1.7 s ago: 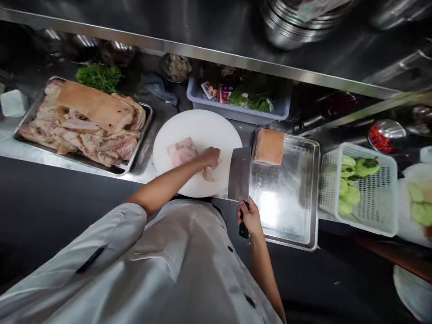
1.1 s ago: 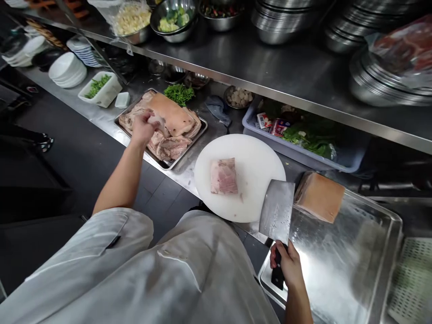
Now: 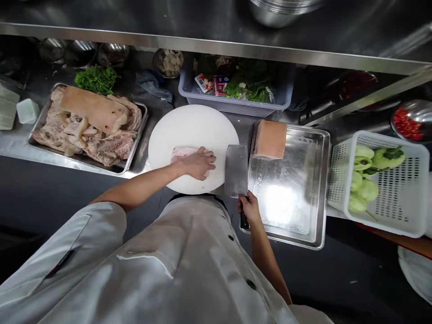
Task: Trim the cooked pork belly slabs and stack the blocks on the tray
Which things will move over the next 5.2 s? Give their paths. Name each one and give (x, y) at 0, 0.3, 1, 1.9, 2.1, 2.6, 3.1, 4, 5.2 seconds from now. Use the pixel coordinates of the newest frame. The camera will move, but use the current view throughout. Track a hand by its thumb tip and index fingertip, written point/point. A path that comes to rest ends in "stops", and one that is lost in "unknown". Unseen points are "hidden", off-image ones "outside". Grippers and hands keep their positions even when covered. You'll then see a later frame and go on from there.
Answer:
steel cleaver with black handle: (236, 173) (230, 169) (222, 172) (212, 163) (210, 161) (205, 157) (202, 158) (195, 155) (185, 158)
left hand: (204, 175)/(211, 169) (194, 174)/(199, 166) (197, 175)/(202, 168) (193, 174)/(198, 170) (192, 173)/(198, 169) (190, 173)/(196, 169) (184, 173)/(191, 169) (175, 173)/(180, 169) (173, 171)/(177, 171)
right hand: (237, 194)/(242, 199) (233, 189)/(238, 196) (226, 190)/(232, 194) unknown

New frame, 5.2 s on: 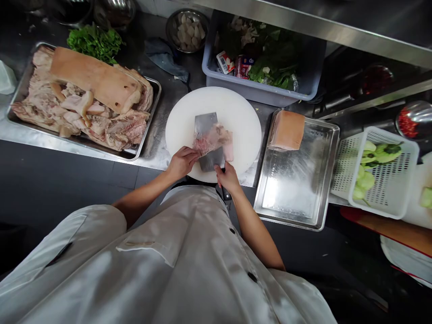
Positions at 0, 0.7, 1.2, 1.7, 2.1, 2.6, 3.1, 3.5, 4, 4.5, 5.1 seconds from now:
steel cleaver with black handle: (209, 144) (209, 160) (184, 143) (118, 144) (255, 148) (250, 164) (241, 152) (239, 129) (231, 155) (216, 144) (218, 145)
square pork belly block: (215, 146) (215, 148) (213, 147) (213, 147) (213, 147) (215, 150) (221, 160) (215, 132) (203, 145) stops
thin pale pork slice with a tail: (210, 140) (208, 147) (197, 137) (76, 105) (74, 91) stops
left hand: (198, 157)/(201, 158) (198, 156)/(198, 159) (192, 153)/(190, 143) (63, 96)/(62, 90) (158, 133)/(159, 128) (212, 148)/(201, 144) (220, 162)/(218, 155) (216, 136)/(204, 117) (190, 158)/(202, 157) (194, 146)/(184, 134) (191, 133)/(188, 138)
right hand: (215, 170)/(220, 173) (216, 179)/(221, 182) (190, 166)/(191, 166) (137, 156)/(144, 156) (254, 175)/(260, 180) (253, 186)/(255, 189) (246, 175)/(247, 175) (245, 156)/(247, 154) (243, 179)/(243, 177) (222, 174)/(220, 169) (222, 175)/(221, 170)

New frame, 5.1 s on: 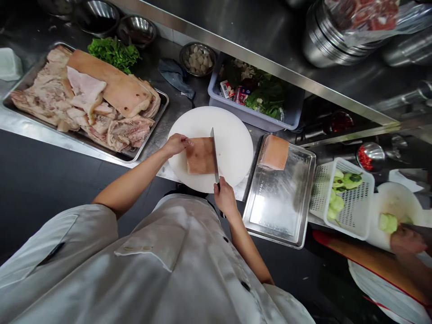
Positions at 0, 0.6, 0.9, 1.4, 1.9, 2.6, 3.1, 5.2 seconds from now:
steel cleaver with black handle: (215, 157) (202, 159) (192, 158) (191, 157) (189, 143) (188, 154) (188, 145) (236, 150)
narrow pork edge strip: hidden hidden hidden hidden (187, 160) (187, 160) (187, 159) (93, 95)
left hand: (192, 143)/(188, 147) (180, 142)/(184, 142) (184, 144)/(188, 144) (184, 145)/(188, 146) (184, 145)/(188, 147) (184, 147)/(188, 148) (184, 147)/(189, 147) (108, 105)/(108, 99)
right hand: (217, 185)/(216, 181) (205, 193)/(205, 190) (194, 192)/(195, 189) (192, 186)/(194, 184) (190, 175)/(192, 170) (188, 180)/(190, 176) (188, 176)/(190, 171) (234, 174)/(236, 176)

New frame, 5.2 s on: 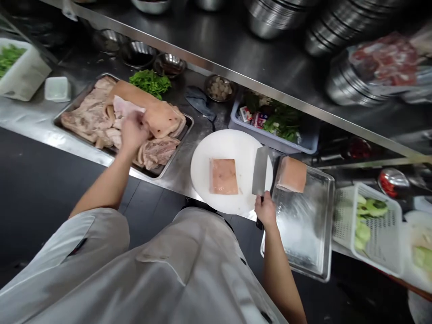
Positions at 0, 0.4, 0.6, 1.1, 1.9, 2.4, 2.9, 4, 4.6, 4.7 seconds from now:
steel cleaver with black handle: (260, 173) (263, 178) (249, 178) (277, 183) (339, 191) (330, 189) (340, 197) (244, 164) (245, 160) (244, 159)
square pork belly block: (223, 176) (224, 175) (226, 175) (264, 180) (322, 180) (313, 178) stops
left hand: (150, 129)/(150, 124) (220, 179)/(217, 175) (227, 178)/(220, 175) (277, 181)/(260, 172) (320, 194)/(323, 189) (306, 193)/(306, 178) (304, 195)/(307, 187) (126, 118)/(123, 107) (149, 146)/(149, 144) (162, 159)/(158, 144)
right hand: (259, 197)/(261, 198) (264, 201)/(267, 203) (250, 203)/(252, 204) (277, 209)/(278, 210) (336, 205)/(332, 203) (328, 208)/(324, 205) (333, 216)/(329, 215) (246, 185)/(247, 185) (244, 180)/(246, 186) (244, 180)/(246, 185)

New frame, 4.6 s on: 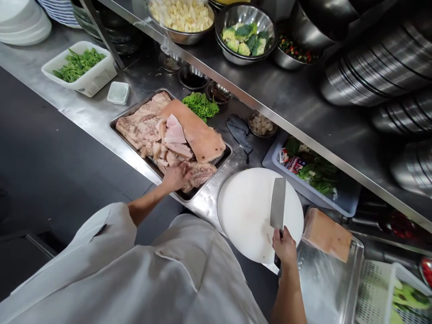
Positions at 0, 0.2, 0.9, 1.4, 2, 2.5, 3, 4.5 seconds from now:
steel cleaver with black handle: (278, 205) (278, 203) (278, 203) (282, 204) (268, 199) (268, 200) (270, 200) (309, 268)
long pork belly slab: (195, 131) (195, 131) (195, 131) (196, 130) (196, 129) (199, 127) (195, 148) (281, 213)
left hand: (191, 170)/(189, 165) (197, 183)/(196, 167) (197, 172)/(198, 165) (206, 140)/(202, 139) (199, 126)/(201, 127) (199, 126)/(196, 126) (200, 137)/(199, 134) (272, 231)/(278, 220)
right hand: (275, 228)/(275, 233) (275, 227)/(276, 232) (274, 227)/(273, 228) (277, 228)/(275, 229) (265, 223)/(273, 222) (267, 223)/(271, 224) (268, 224)/(268, 232) (321, 288)/(308, 285)

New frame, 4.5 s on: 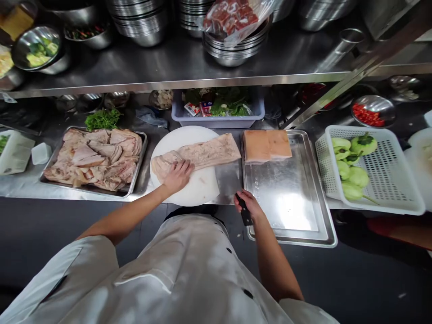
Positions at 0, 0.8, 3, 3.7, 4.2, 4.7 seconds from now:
steel cleaver with black handle: (229, 183) (200, 164) (165, 158) (166, 186) (154, 175) (206, 178)
long pork belly slab: (197, 157) (193, 160) (184, 160) (169, 161) (161, 161) (161, 161)
flat pork trimming: hidden hidden (155, 160) (144, 160) (105, 150) hidden
left hand: (188, 175)/(193, 164) (175, 170)/(177, 155) (169, 171)/(171, 151) (167, 168)/(169, 149) (127, 150)/(122, 136) unknown
right hand: (236, 191)/(239, 197) (203, 184)/(209, 187) (173, 181)/(175, 184) (164, 193)/(172, 196) (155, 197)/(164, 200) (200, 208)/(206, 210)

